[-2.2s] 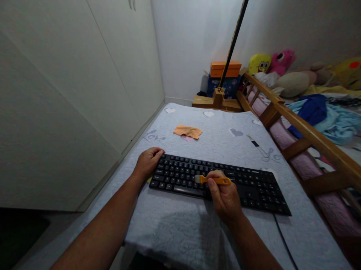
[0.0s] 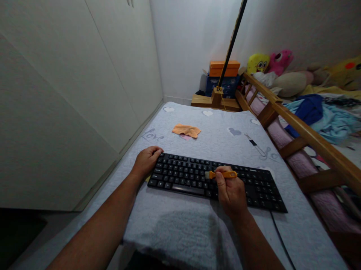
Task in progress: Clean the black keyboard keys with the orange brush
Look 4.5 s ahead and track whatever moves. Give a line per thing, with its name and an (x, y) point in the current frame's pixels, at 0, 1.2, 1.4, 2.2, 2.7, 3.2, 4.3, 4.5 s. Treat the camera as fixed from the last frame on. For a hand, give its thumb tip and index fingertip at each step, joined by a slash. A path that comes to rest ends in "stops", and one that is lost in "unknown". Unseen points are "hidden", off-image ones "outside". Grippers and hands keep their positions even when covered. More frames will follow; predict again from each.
small orange brush: (221, 175) (221, 181) (224, 181) (228, 181) (228, 181) (230, 181) (236, 183) (240, 184)
right hand: (219, 173)/(215, 176) (219, 179)/(215, 184) (222, 178)/(216, 183) (227, 178)/(221, 183) (226, 179)/(221, 183) (228, 178)/(223, 184) (233, 180)/(228, 184) (237, 180)/(231, 185)

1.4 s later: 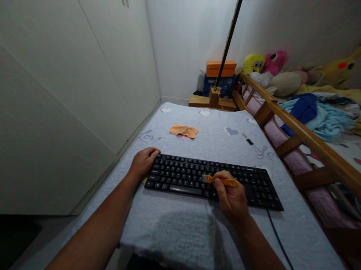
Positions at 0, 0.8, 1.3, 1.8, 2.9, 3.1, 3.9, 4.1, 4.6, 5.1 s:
small orange brush: (220, 181) (224, 180) (224, 181) (226, 181) (232, 182) (236, 183) (242, 182) (238, 182) (248, 182) (243, 179)
right hand: (217, 178)/(212, 184) (223, 178)/(217, 183) (222, 179)/(217, 183) (224, 178)/(219, 184) (229, 180)/(224, 184) (233, 180)/(227, 185) (240, 180)/(232, 184) (237, 180)/(231, 186) (246, 178)/(238, 182) (241, 177)/(234, 180)

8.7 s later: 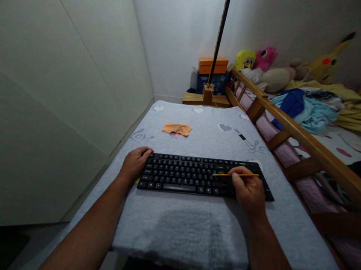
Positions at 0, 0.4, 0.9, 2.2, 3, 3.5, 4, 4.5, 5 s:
small orange brush: (235, 175) (231, 174) (232, 174) (232, 172) (220, 169) (223, 169) (223, 168) (208, 168) (220, 167)
right hand: (233, 173)/(229, 177) (231, 172)/(224, 175) (231, 173)/(226, 177) (230, 170)/(227, 173) (219, 167)/(215, 169) (220, 168)/(218, 173) (220, 166)/(217, 169) (207, 166)/(203, 171) (217, 165)/(216, 170)

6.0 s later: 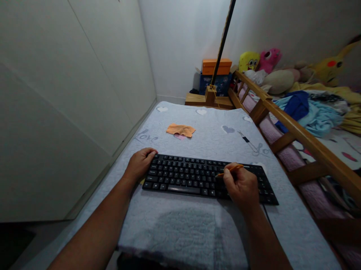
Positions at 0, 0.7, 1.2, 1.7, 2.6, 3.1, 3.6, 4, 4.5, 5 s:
small orange brush: (229, 171) (222, 172) (220, 171) (210, 180) (196, 176) (203, 172) (198, 169) (190, 167) (176, 165) (165, 162)
left hand: (156, 152)/(158, 155) (157, 152)/(158, 156) (151, 149)/(155, 148) (205, 186)/(211, 174) (197, 177)/(201, 179) (203, 173)/(207, 174) (199, 171)/(201, 173) (191, 169)/(192, 171) (181, 167)/(179, 169) (171, 162)/(168, 164)
right hand: (227, 169)/(224, 174) (220, 170)/(215, 174) (218, 171)/(214, 174) (209, 179)/(205, 179) (276, 164)/(274, 163) (271, 165)/(269, 164) (269, 165)/(267, 165) stops

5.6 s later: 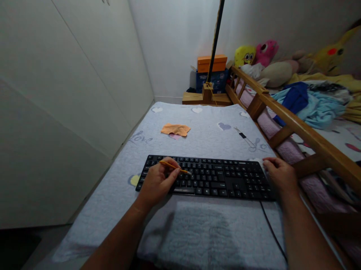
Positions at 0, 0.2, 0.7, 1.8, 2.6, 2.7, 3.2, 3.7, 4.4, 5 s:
small orange brush: (175, 168) (166, 166) (149, 164) (132, 163) (128, 163) (123, 161) (128, 155) (125, 159) (125, 161) (132, 152)
left hand: (179, 169)/(178, 170) (172, 166)/(170, 167) (155, 163)/(152, 166) (138, 163)/(136, 165) (133, 163)/(131, 164) (129, 160)/(127, 161) (134, 153)/(133, 153) (130, 155)/(131, 158) (128, 156)/(130, 160) (138, 149)/(137, 152)

